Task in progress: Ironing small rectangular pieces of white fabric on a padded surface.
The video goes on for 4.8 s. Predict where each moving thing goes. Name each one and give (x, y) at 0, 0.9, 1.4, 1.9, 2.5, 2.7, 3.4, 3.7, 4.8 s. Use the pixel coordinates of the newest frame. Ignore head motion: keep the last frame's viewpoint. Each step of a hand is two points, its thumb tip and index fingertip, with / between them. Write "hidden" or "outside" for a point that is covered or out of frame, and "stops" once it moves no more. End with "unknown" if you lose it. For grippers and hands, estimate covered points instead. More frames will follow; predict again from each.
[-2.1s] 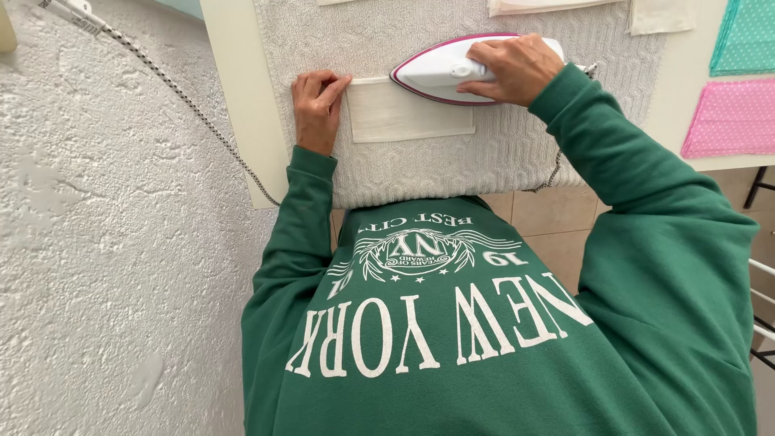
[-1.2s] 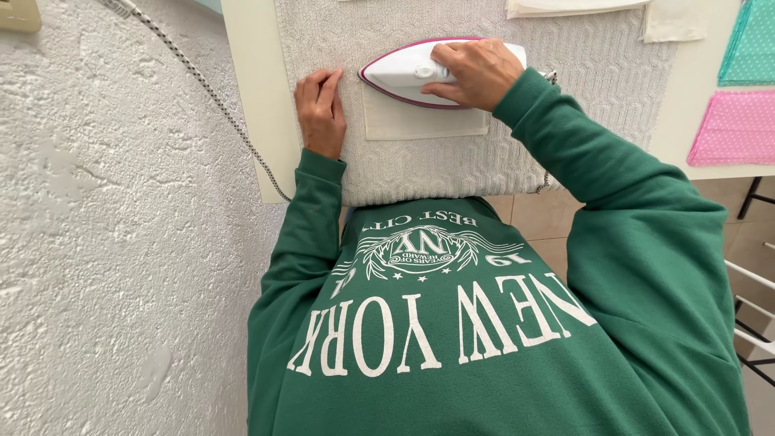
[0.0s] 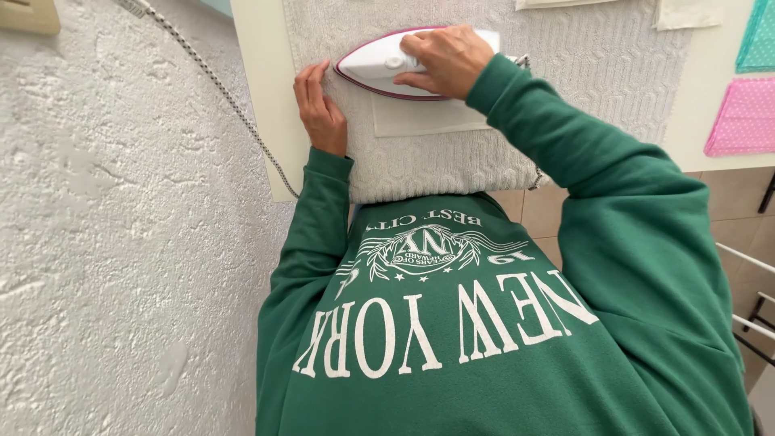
white and magenta iron: (412, 63) (431, 65) (474, 68) (522, 74) (536, 73) (500, 76) (422, 75) (411, 73) (513, 90)
left hand: (323, 103)/(326, 62) (337, 100)/(347, 70) (349, 101)/(365, 69) (351, 99)/(368, 71) (351, 97)/(366, 70) (353, 98)/(366, 71) (321, 102)/(303, 62) (320, 104)/(302, 63) (369, 83)/(366, 77)
right hand: (396, 73)/(417, 49) (421, 72)/(440, 51) (469, 72)/(489, 47) (524, 72)/(541, 47) (544, 71)/(568, 46) (497, 80)/(523, 58) (408, 83)/(428, 60) (395, 82)/(417, 59) (513, 80)/(539, 63)

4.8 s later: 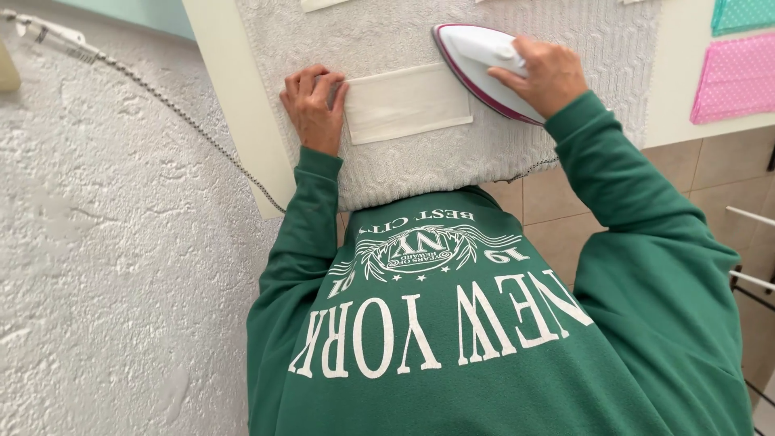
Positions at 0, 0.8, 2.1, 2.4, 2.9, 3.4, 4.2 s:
white and magenta iron: (503, 73) (548, 67) stops
white fabric rectangle: (407, 103) (413, 109) outside stops
white fabric rectangle: outside outside outside outside outside outside (403, 68)
left hand: (347, 85)/(343, 80) (359, 103)/(359, 95) outside outside outside outside (320, 75)/(325, 52)
right hand: (493, 65)/(519, 45) (417, 94)/(393, 65) outside outside outside outside (459, 24)/(470, 12)

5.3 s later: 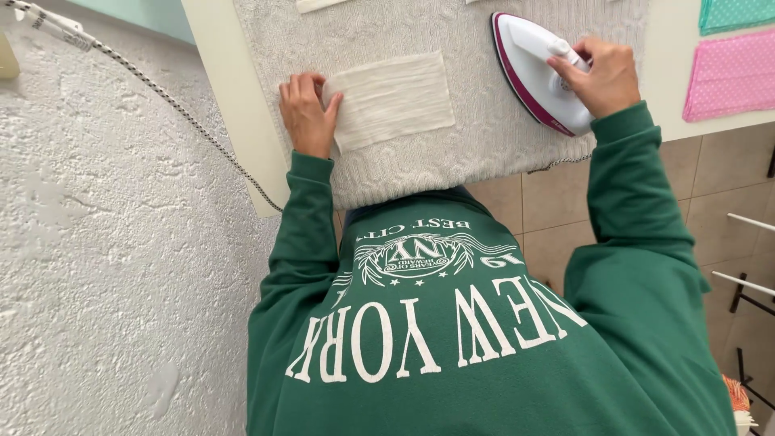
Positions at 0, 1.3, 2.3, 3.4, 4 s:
white and magenta iron: (545, 73) (410, 105) (374, 122) (505, 90) (609, 68)
left hand: (338, 98)/(322, 82) (339, 113)/(332, 82) (315, 122)/(300, 93) (391, 114)/(375, 76) (375, 88)/(364, 67)
right hand: (546, 60)/(572, 50) (401, 94)/(415, 107) (360, 124)/(378, 126) (513, 85)/(521, 81) (500, 64)/(505, 43)

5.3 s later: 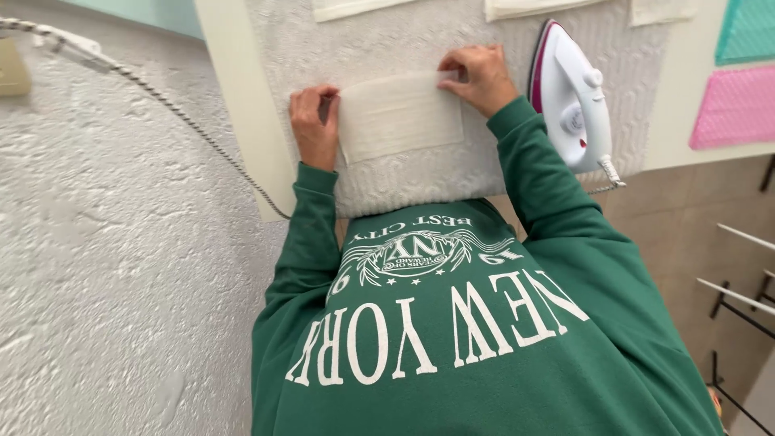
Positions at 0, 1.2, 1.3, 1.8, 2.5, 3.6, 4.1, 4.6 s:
white and magenta iron: (572, 97) (572, 97) (572, 97) (572, 97) (572, 97) (511, 107) (507, 90) (498, 79)
left hand: (339, 101)/(337, 92) (331, 111)/(343, 75) (387, 96)/(395, 66) (453, 108)/(444, 67) (452, 109)/(447, 71) (447, 108)/(442, 70) (409, 85)/(413, 74) (401, 90)/(411, 76)
right hand: (441, 83)/(441, 68) (458, 67)/(459, 68) (457, 69)/(457, 69) (458, 72)/(454, 72) (462, 75)/(455, 72) (504, 110)/(530, 95) (498, 99)/(527, 80) (487, 93)/(514, 68)

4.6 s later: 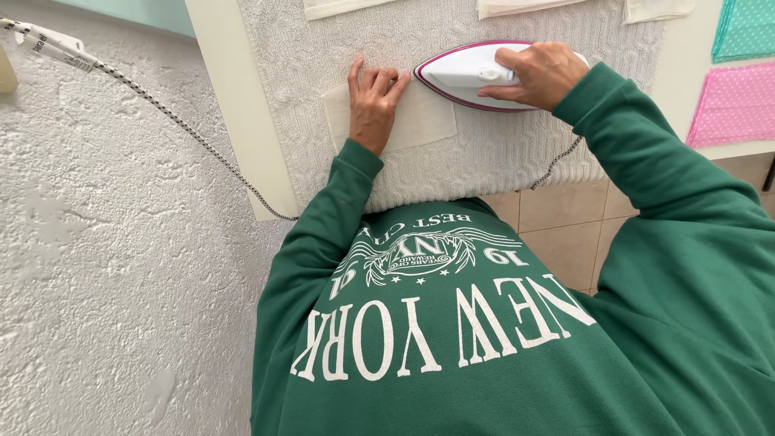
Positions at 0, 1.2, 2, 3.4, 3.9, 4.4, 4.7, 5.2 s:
white and magenta iron: (494, 76) (480, 68) (466, 65) (410, 75) (398, 78) (390, 76) (412, 72) (473, 68)
left hand: (398, 88)/(408, 75) (386, 92)/(396, 76) (335, 97)/(337, 89) (328, 105)/(330, 89) (305, 111)/(294, 86) (302, 114)/(287, 86) (319, 118)/(320, 85) (330, 111)/(337, 93)
right hand: (483, 91)/(511, 65) (473, 88)/(494, 58) (462, 82)/(481, 53) (401, 93)/(417, 58) (388, 93)/(404, 59) (377, 92)/(396, 58) (400, 83)/(422, 56) (457, 72)/(487, 50)

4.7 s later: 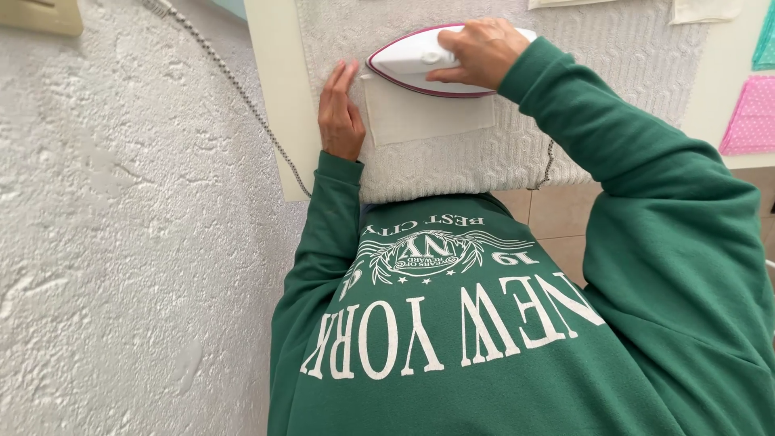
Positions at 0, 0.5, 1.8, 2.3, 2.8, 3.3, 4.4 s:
white and magenta iron: (446, 59) (504, 60) (405, 70) (403, 75) (427, 83) (485, 86) (410, 113)
left hand: (345, 102)/(351, 67) (356, 95)/(365, 77) (326, 111)/(292, 72) (325, 111)/(293, 73) (358, 104)/(367, 85) (357, 103)/(365, 87) (340, 112)/(348, 81)
right hand: (429, 71)/(454, 46) (488, 65)/(520, 44) (385, 75)/(411, 52) (383, 75)/(412, 55) (415, 80)/(444, 66) (477, 79)/(508, 68) (406, 114)/(417, 97)

